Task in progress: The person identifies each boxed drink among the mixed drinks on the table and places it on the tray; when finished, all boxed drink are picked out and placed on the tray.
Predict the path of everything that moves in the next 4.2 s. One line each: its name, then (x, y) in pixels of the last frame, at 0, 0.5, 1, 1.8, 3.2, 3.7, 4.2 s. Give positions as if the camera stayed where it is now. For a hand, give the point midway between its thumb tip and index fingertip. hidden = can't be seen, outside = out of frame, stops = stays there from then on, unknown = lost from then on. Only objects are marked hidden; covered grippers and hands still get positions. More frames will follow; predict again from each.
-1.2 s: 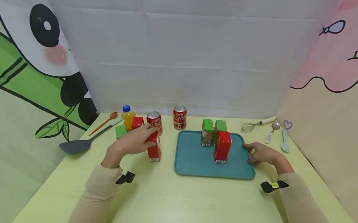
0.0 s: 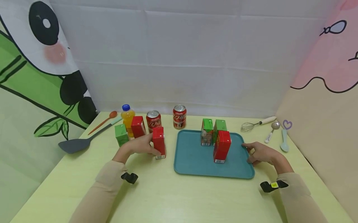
red drink carton: (159, 142) (163, 141) (182, 141) (206, 146) (209, 146) stops
left hand: (157, 145) (161, 143) (177, 143) (200, 148) stops

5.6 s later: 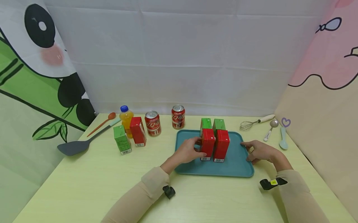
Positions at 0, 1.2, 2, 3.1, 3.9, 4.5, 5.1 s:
green drink carton: (123, 140) (123, 140) (123, 140) (123, 140) (122, 139) (119, 139) (119, 132)
left hand: (200, 147) (188, 137) (157, 118) (115, 126) (117, 138) (114, 136) (113, 132)

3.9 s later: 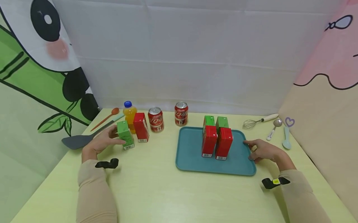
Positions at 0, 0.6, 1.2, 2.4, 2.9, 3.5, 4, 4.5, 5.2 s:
green drink carton: (125, 135) (123, 135) (122, 127) (169, 129) (181, 126) (191, 127) (194, 128) stops
left hand: (121, 134) (117, 132) (117, 128) (163, 127) (174, 123) (183, 123) (187, 124) stops

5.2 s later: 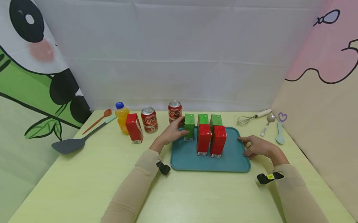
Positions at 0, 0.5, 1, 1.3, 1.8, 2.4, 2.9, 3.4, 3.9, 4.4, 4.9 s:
left hand: (182, 124) (183, 124) (183, 124) (183, 124) (183, 124) (183, 124) (183, 124) (183, 124) (183, 124) (182, 122) (165, 105)

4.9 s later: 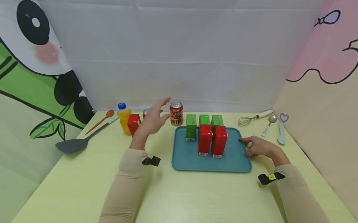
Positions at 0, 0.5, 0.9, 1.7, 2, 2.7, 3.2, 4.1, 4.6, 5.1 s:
red drink carton: (134, 125) (134, 125) (134, 125) (138, 132) (146, 134) (154, 135) (154, 134) (154, 134) (154, 134) (154, 129)
left hand: (167, 105) (132, 108) (127, 118) (130, 123) (138, 126) (146, 130) (148, 136) (148, 135) (148, 135) (148, 130)

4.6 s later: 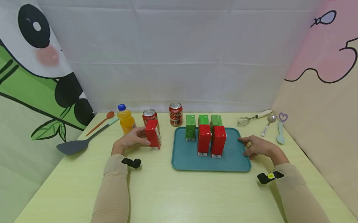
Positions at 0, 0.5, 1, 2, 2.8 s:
red drink carton: (153, 134) (153, 129) (169, 129) (187, 136) (190, 140)
left hand: (148, 135) (148, 131) (162, 129) (180, 137) (184, 140)

